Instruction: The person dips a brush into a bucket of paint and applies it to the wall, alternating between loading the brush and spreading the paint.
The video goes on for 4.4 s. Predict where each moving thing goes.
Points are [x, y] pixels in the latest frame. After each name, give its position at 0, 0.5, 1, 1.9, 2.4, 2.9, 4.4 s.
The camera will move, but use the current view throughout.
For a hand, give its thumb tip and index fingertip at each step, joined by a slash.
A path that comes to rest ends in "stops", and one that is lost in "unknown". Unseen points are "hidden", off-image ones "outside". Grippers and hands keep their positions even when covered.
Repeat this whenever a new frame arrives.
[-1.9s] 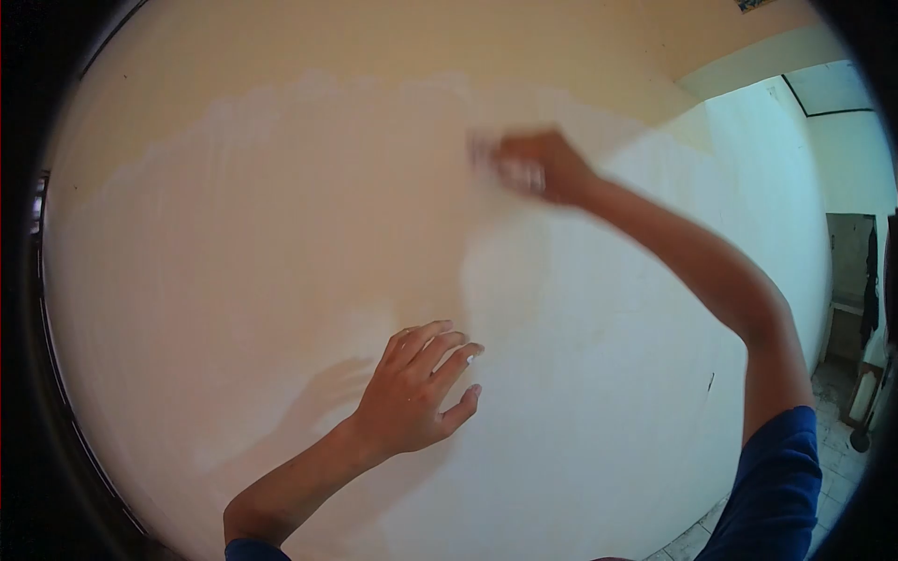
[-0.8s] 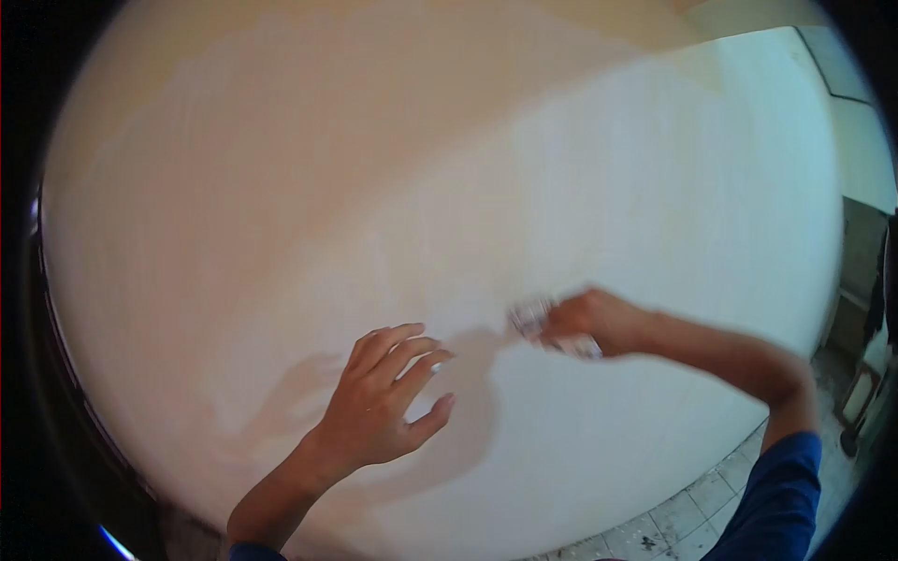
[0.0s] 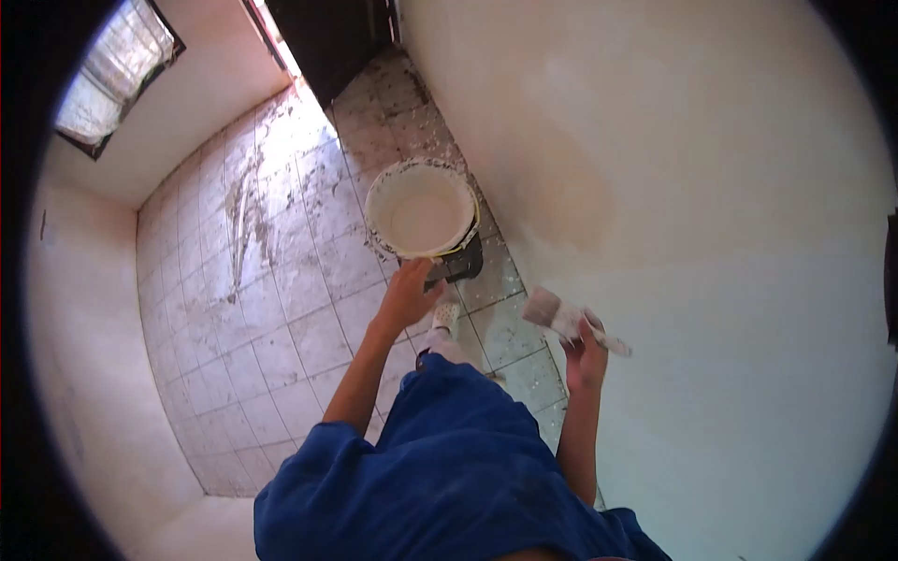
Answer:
paint-covered flat paintbrush: [574, 323] [474, 226] [432, 222] [458, 233] [472, 206] [704, 417] hidden
left hand: [442, 285]/[435, 261] [406, 260]/[375, 232] [405, 260]/[373, 233] [407, 261]/[376, 234] [408, 269]/[389, 238] [461, 249]/[458, 218] unknown
right hand: [584, 321]/[586, 309] [466, 223]/[470, 217] [429, 228]/[431, 223] [456, 237]/[458, 232] [489, 214]/[486, 211] [704, 427]/[711, 419] unknown

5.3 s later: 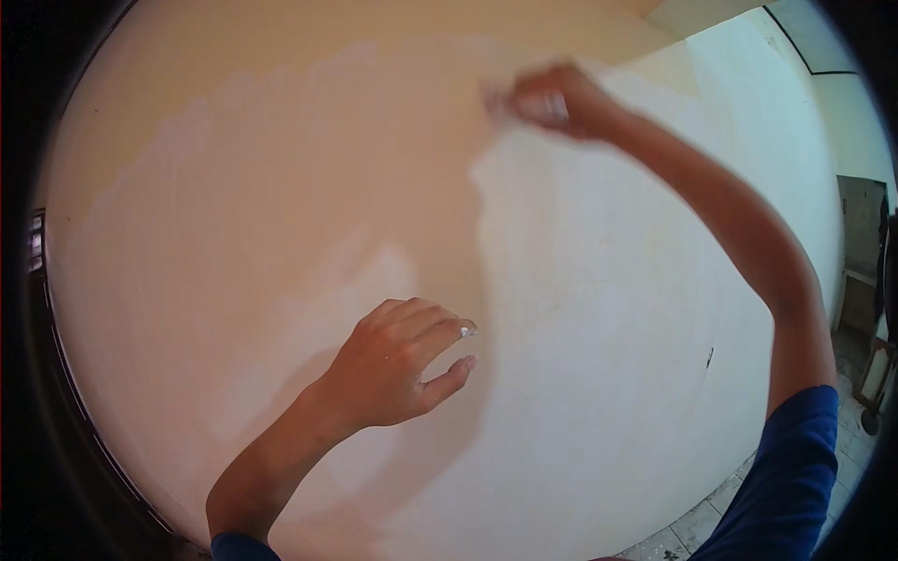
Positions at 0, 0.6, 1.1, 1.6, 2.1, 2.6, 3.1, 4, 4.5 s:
paint-covered flat paintbrush: [522, 105] [499, 141] [504, 95] [565, 58] [593, 58] [625, 265] [599, 471] outside outside
left hand: [467, 359]/[464, 338] [433, 364]/[430, 342] [449, 357]/[446, 336] [526, 336]/[523, 316] [567, 325]/[566, 307] [593, 376]/[586, 357] outside unknown
right hand: [524, 117]/[511, 110] [503, 156]/[492, 150] [493, 101]/[493, 98] [563, 78]/[553, 70] [587, 71]/[585, 62] [603, 101]/[602, 86] [602, 476]/[604, 467] outside outside

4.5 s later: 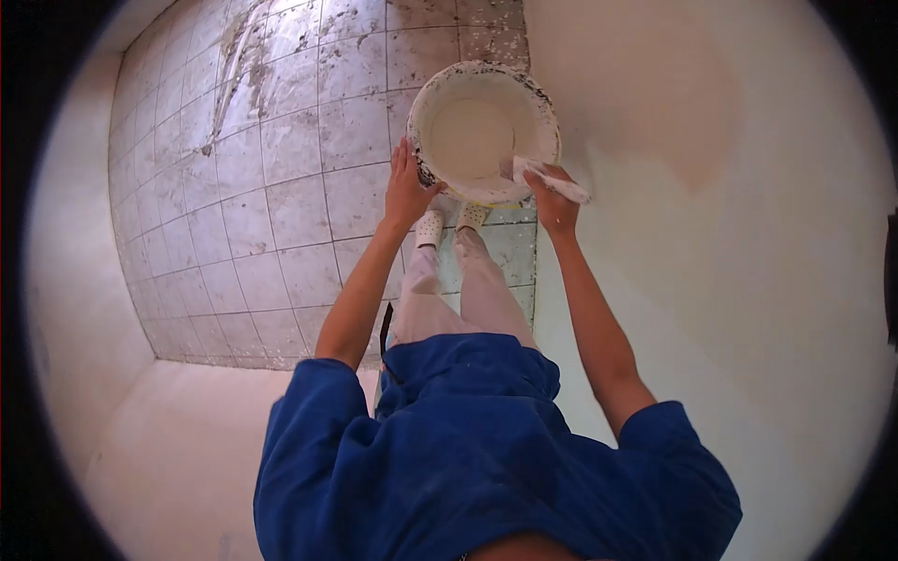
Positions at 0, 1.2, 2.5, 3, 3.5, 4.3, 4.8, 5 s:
paint-covered flat paintbrush: [536, 174] [522, 197] [599, 482] [589, 534] outside outside outside hidden
left hand: [443, 186]/[408, 141] [448, 193]/[418, 152] [525, 277]/[534, 243] [642, 464]/[670, 457] outside outside outside outside
right hand: [530, 176]/[534, 167] [520, 204]/[525, 198] [596, 494]/[603, 483] [585, 539]/[592, 535] outside outside outside unknown

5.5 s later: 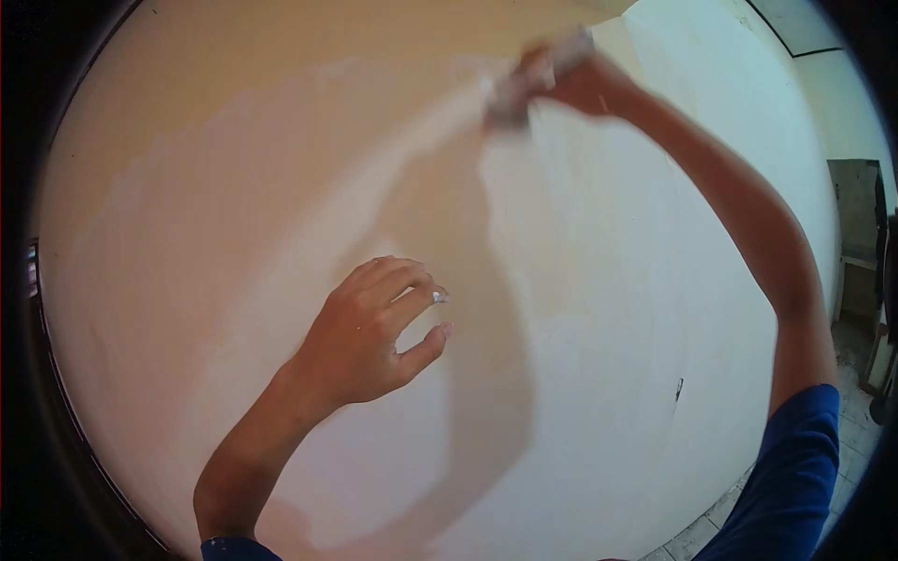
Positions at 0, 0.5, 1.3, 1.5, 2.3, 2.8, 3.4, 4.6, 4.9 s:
paint-covered flat paintbrush: [530, 81] [564, 191] [550, 213] [547, 259] [597, 161] [609, 117] [503, 440] [318, 556] outside
left hand: [439, 326]/[435, 306] [502, 359]/[501, 345] [494, 357]/[493, 344] [491, 349]/[490, 334] [521, 338]/[521, 322] [522, 344]/[523, 328] [397, 486]/[392, 476] outside outside
right hand: [519, 96]/[520, 93] [555, 213]/[550, 200] [545, 237]/[540, 225] [545, 285]/[537, 270] [597, 175]/[588, 168] [604, 119]/[605, 112] [504, 441]/[507, 431] [313, 559]/[313, 558] outside

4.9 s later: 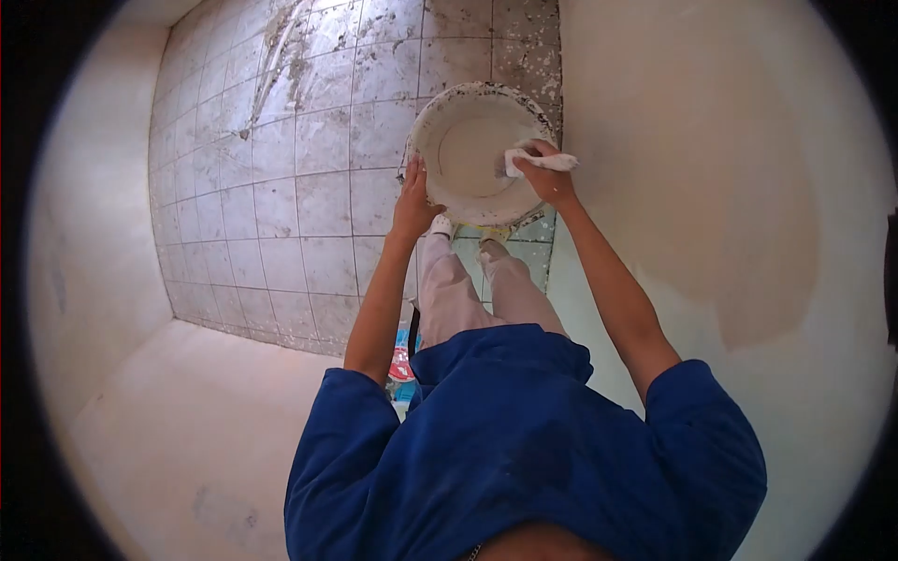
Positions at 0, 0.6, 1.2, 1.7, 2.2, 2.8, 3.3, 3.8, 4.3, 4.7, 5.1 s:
paint-covered flat paintbrush: [528, 163] [489, 163] [492, 218] [514, 200] [589, 275] [530, 521] outside outside outside hidden outside
left hand: [443, 208]/[422, 157] [439, 207]/[415, 161] [439, 206]/[424, 158] [437, 207]/[429, 163] [487, 234]/[498, 206] [563, 455]/[576, 447] outside outside outside stops
right hand: [517, 160]/[520, 147] [481, 164]/[483, 154] [488, 214]/[494, 204] [515, 193]/[522, 191] [595, 284]/[595, 273] [531, 527]/[535, 521] outside outside outside unknown

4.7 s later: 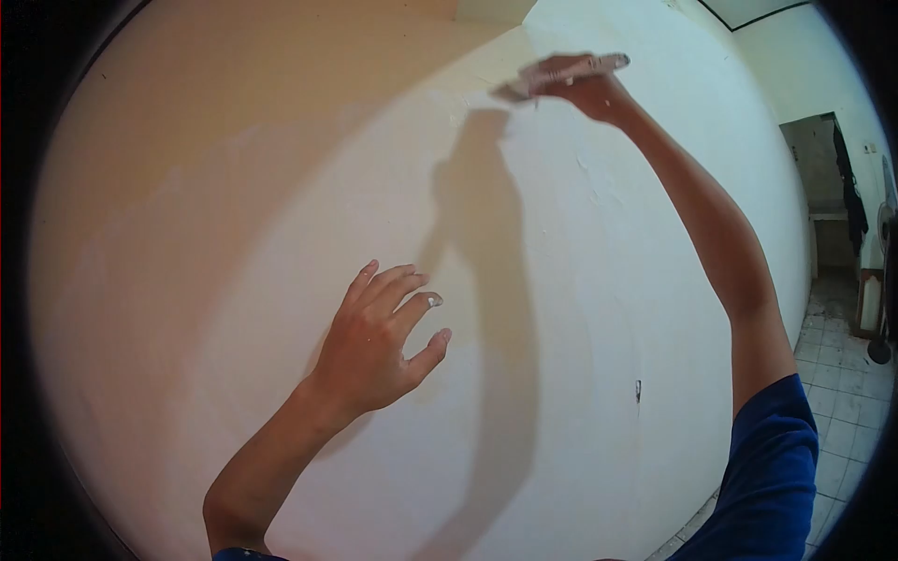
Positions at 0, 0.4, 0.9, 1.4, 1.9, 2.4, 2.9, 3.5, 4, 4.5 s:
paint-covered flat paintbrush: [553, 79] [599, 292] [575, 254] [533, 180] [488, 104] [567, 63] [579, 75] [579, 75] [486, 66] [415, 148]
left hand: [440, 335]/[432, 307] [447, 334]/[442, 305] [471, 320]/[465, 289] [453, 318]/[446, 292] [485, 314]/[476, 291] [497, 308]/[492, 289] [512, 308]/[508, 289] [494, 307]/[489, 288] [480, 367]/[473, 342] [403, 389]/[396, 373]
right hand: [534, 90]/[527, 77] [595, 311]/[582, 305] [576, 270]/[571, 265] [524, 208]/[522, 194] [474, 121]/[471, 114] [547, 82]/[544, 75] [561, 89]/[556, 78] [564, 83]/[564, 77] [470, 87]/[466, 80] [404, 173]/[403, 166]

